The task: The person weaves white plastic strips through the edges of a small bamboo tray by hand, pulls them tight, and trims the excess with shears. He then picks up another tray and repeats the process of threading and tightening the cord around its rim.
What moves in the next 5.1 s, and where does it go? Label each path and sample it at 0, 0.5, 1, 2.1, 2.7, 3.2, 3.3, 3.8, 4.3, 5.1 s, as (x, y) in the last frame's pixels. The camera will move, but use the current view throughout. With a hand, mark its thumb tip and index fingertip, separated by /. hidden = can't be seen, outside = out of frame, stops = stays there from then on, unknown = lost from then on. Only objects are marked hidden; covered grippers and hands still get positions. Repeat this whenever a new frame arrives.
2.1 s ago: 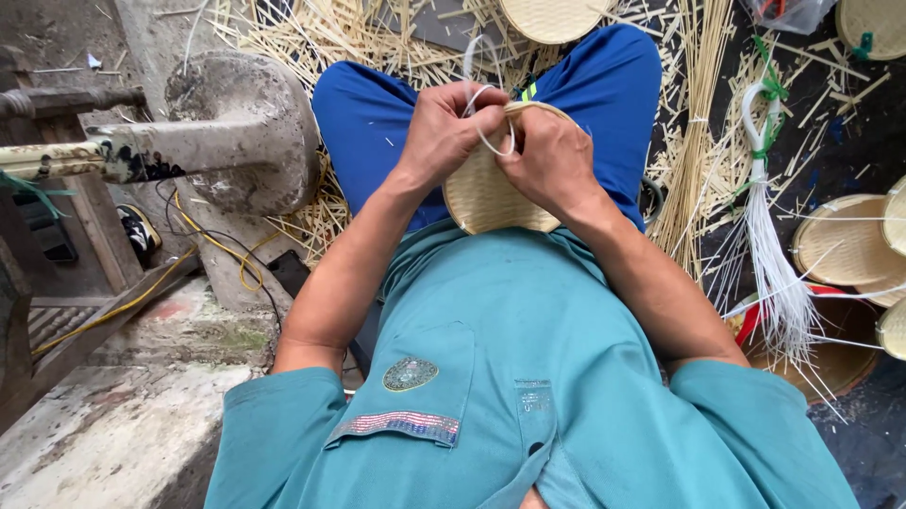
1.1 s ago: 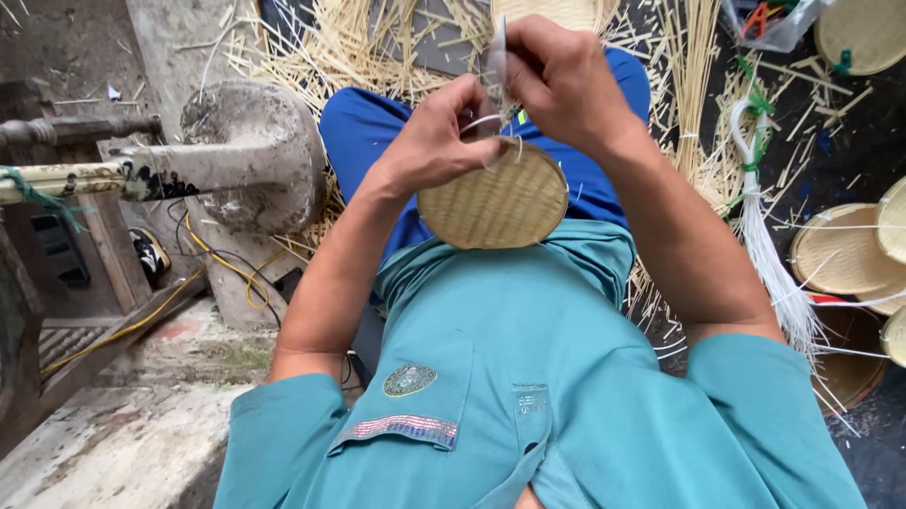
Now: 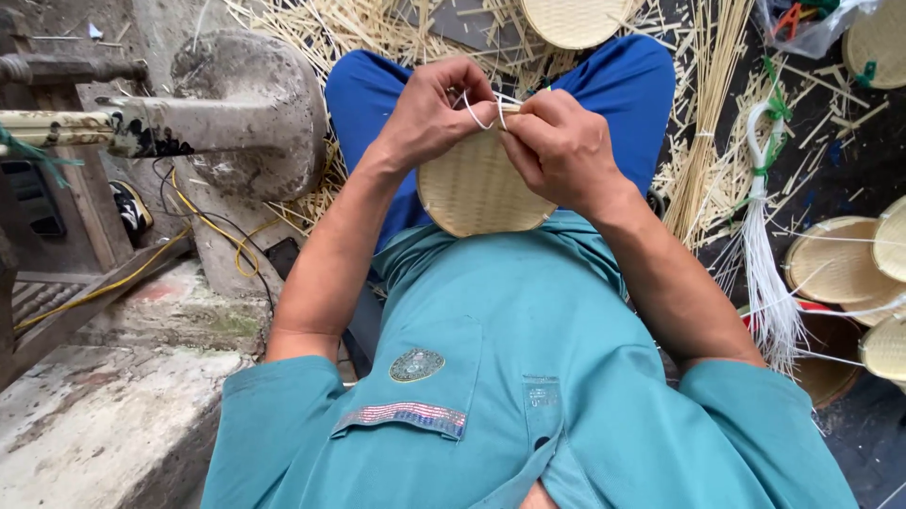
small round bamboo tray: (486, 170) (496, 173) (496, 175) (502, 179) (498, 180) (501, 179) stops
short white plastic strip: (484, 113) (512, 110) (513, 113) (525, 112) (523, 114) (517, 113) (521, 113) (528, 104) (525, 96) (531, 86)
left hand: (493, 112)/(486, 107) (496, 111)/(498, 106) (500, 112)/(498, 109) (510, 126)/(510, 112) (496, 121)/(502, 113) (498, 120)/(502, 110) (510, 127)/(511, 109) (510, 123)/(516, 106) (514, 120)/(519, 108) (502, 122)/(522, 104)
right hand: (503, 144)/(513, 133) (555, 121)/(552, 129) (514, 114)/(527, 119) (532, 122)/(535, 109) (525, 118)/(531, 110) (524, 113)/(521, 114) (527, 111)/(523, 116) (541, 114)/(538, 110) (520, 119)/(537, 110) (516, 143)/(517, 138)

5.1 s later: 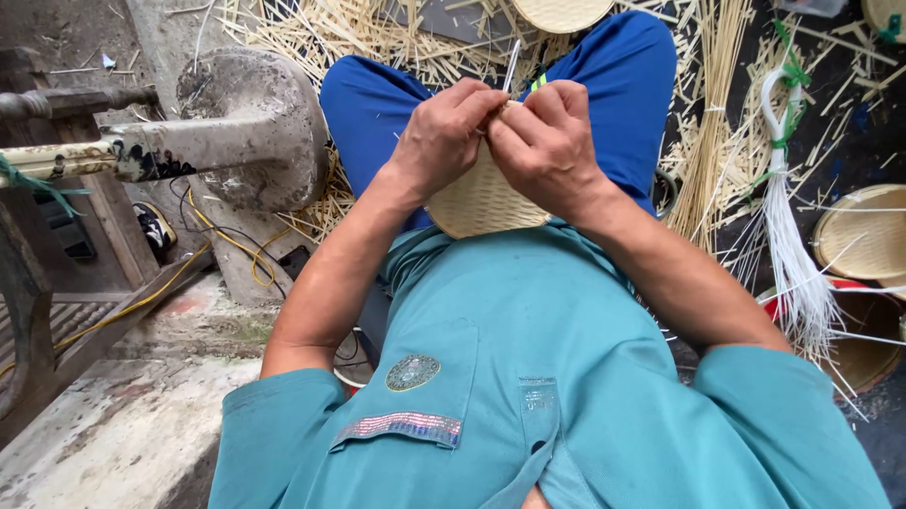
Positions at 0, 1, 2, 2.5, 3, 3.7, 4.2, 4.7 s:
small round bamboo tray: (493, 173) (499, 171) (505, 180) (518, 180) (524, 171) (478, 159) (503, 175) (538, 197)
metal shears: (662, 188) (662, 188) (662, 188) (662, 188) (662, 188) (679, 168) (710, 212) (634, 204)
short white plastic strip: (510, 73) (517, 88) (540, 122) (563, 97) (604, 63) (567, 49) (494, 54) (551, 92)
left hand: (485, 113)/(503, 93) (502, 119)/(503, 103) (517, 144)/(512, 126) (523, 145)/(525, 128) (519, 128)/(527, 113) (454, 106)/(457, 100) (492, 145)/(498, 78) (539, 189)/(552, 78)
right hand: (498, 134)/(498, 129) (534, 126)/(530, 102) (581, 109)/(577, 113) (602, 85)/(593, 62) (567, 99)/(561, 102) (644, 180)/(668, 172) (680, 229)/(699, 215) (637, 256)/(658, 201)

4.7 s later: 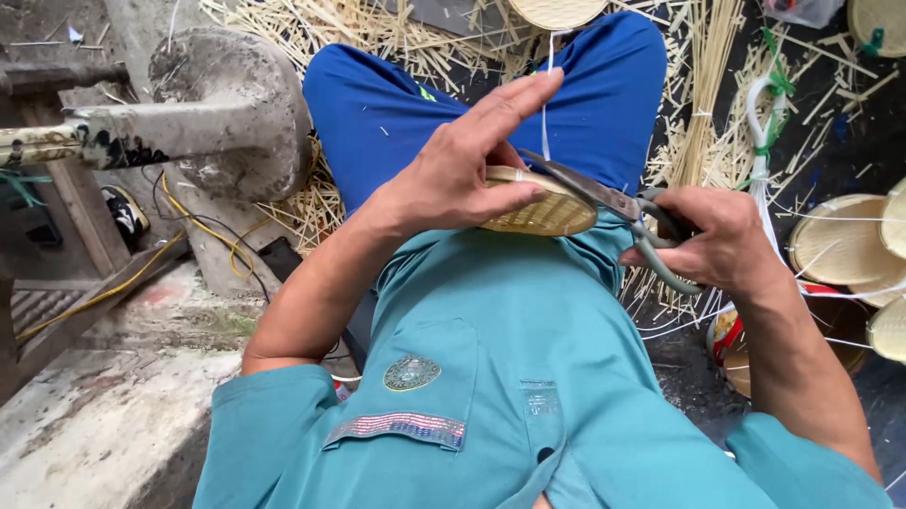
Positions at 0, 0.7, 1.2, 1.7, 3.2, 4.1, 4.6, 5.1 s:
small round bamboo tray: (529, 201) (512, 188) (584, 133) (594, 136) (603, 101) outside hidden hidden
metal shears: (626, 209) (653, 226) (613, 217) (634, 233) (637, 229) (612, 193) stops
short white plastic strip: (548, 92) (500, 52) (514, 108) (524, 79) hidden hidden (593, 182) hidden
left hand: (530, 192)/(550, 78) (505, 165)/(502, 56) (504, 141)/(509, 143) (516, 170)/(528, 162) (587, 194)/(582, 180) (585, 139)/(578, 133) (627, 179)/(598, 192) outside/(131, 15)
right hand: (625, 261)/(650, 205) (649, 276)/(669, 238) (611, 258)/(652, 231) (630, 272)/(654, 257) (640, 236)/(656, 250) (905, 281)/(894, 280) (606, 199)/(620, 186) (669, 181)/(663, 183)

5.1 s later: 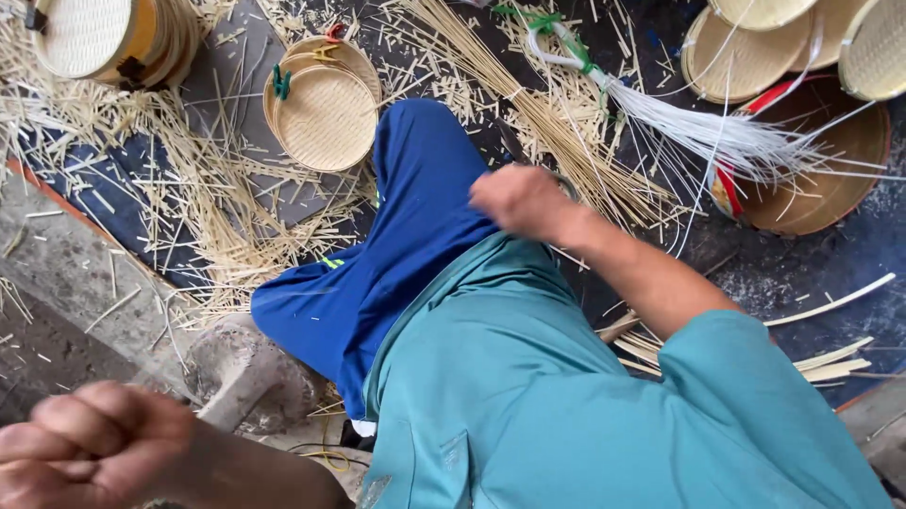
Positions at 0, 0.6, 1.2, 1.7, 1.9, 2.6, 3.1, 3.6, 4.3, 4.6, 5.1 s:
long white plastic strip: hidden hidden hidden (509, 74) (513, 78) (586, 57) (347, 269) (422, 300) (422, 296) (423, 291) (415, 295)
thin metal needle: hidden hidden hidden hidden hidden hidden hidden (374, 237) (354, 259) (357, 250) (349, 243)
left hand: (40, 437)/(81, 456) (305, 287)/(288, 282) (321, 290)/(312, 283) (358, 263)/(354, 254) (345, 289)/(341, 282) (354, 252)/(354, 245) (274, 249)/(277, 225) (359, 252)/(362, 241) (356, 262)/(358, 256) (353, 259)/(356, 258) (345, 259)/(349, 261)
right hand: (487, 196)/(487, 199) (553, 118)/(562, 119) (526, 126)/(529, 132) (534, 104)/(540, 102) (541, 111)/(548, 107) (572, 128)/(574, 128) (383, 264)/(387, 260) (384, 243)/(371, 236) (358, 229)/(358, 228) (359, 235)/(359, 234) (353, 244)/(355, 237)

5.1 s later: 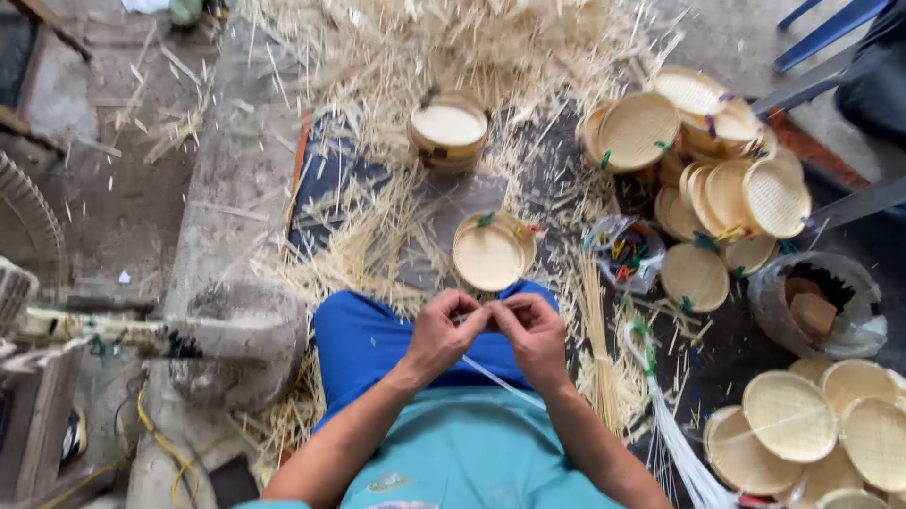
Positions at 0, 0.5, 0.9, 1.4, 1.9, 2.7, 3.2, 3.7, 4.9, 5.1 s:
round bamboo tray with green clip: (488, 256) (488, 256) (488, 256) (488, 256) (488, 256) (488, 256) (488, 256) (488, 256) (513, 208) (502, 208)
long white plastic strip: (493, 378) (483, 362) (484, 361) (484, 365) (487, 364) (489, 362) (484, 352) (498, 333) hidden hidden
thin metal needle: (494, 305) (502, 296) (495, 300) (509, 300) (496, 310) (523, 332) hidden hidden hidden hidden
left hand: (485, 311)/(479, 314) (474, 306)/(473, 305) (473, 307)/(470, 307) (478, 316)/(476, 310) (480, 322)/(479, 319) (500, 342)/(492, 332) (464, 353)/(465, 347) (456, 337)/(453, 327) (399, 303)/(398, 305) (401, 281)/(403, 283)
right hand: (500, 309)/(502, 306) (506, 293)/(501, 295) (504, 296)/(500, 297) (505, 302)/(500, 303) (498, 312)/(498, 310) (545, 331)/(535, 318) (550, 367)/(530, 361) (550, 324)/(539, 328) (512, 228)/(503, 232) (512, 238)/(503, 243)

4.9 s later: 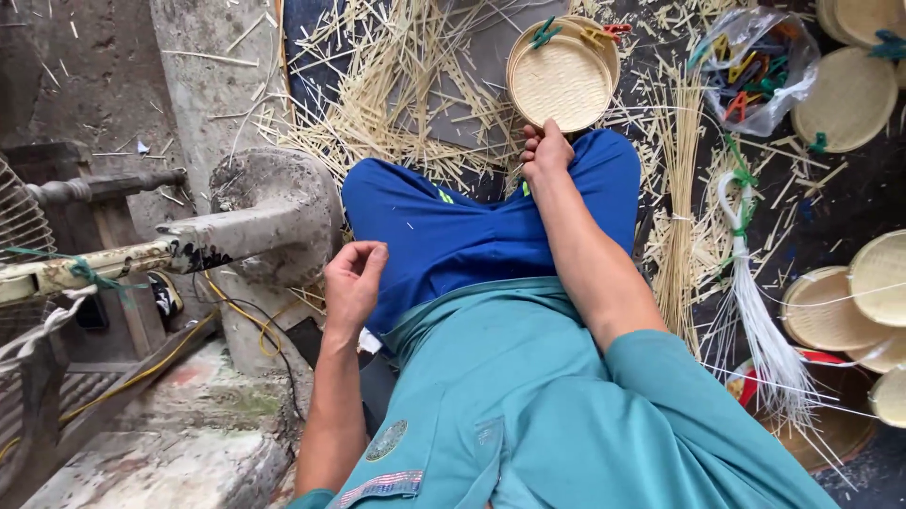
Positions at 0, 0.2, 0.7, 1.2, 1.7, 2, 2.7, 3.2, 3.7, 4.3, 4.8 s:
round bamboo tray with green clip: (559, 79) (532, 94) (487, 243) (492, 257) (500, 261) (493, 264) (494, 266) (493, 264) (493, 265) (480, 251) (439, 169)
long white plastic strip: hidden hidden (548, 225) (564, 159) (506, 149) (510, 148) (562, 188) (567, 192) (556, 196) (520, 243) (545, 266)
thin metal needle: hidden hidden (515, 309) (509, 270) (501, 224) (495, 207) (485, 199) (482, 209) (484, 235) (489, 321) hidden
left hand: (381, 249)/(384, 249) (380, 225)/(386, 223) (407, 220)/(420, 212) (457, 224)/(459, 220) (462, 261)/(485, 219) (467, 248)/(480, 228) (468, 235)/(474, 229) (470, 235)/(474, 231) (466, 236)/(474, 201) (445, 217)/(450, 198) (364, 156)/(361, 144)
right hand: (550, 115)/(539, 120) (535, 147)/(524, 153) (528, 286)/(524, 292) (576, 193)/(575, 192) (497, 180)/(500, 182) (499, 173)/(503, 174) (489, 158)/(493, 166) (475, 173)/(480, 180) (477, 200)/(488, 206) (508, 334)/(500, 325) (722, 383)/(703, 365)

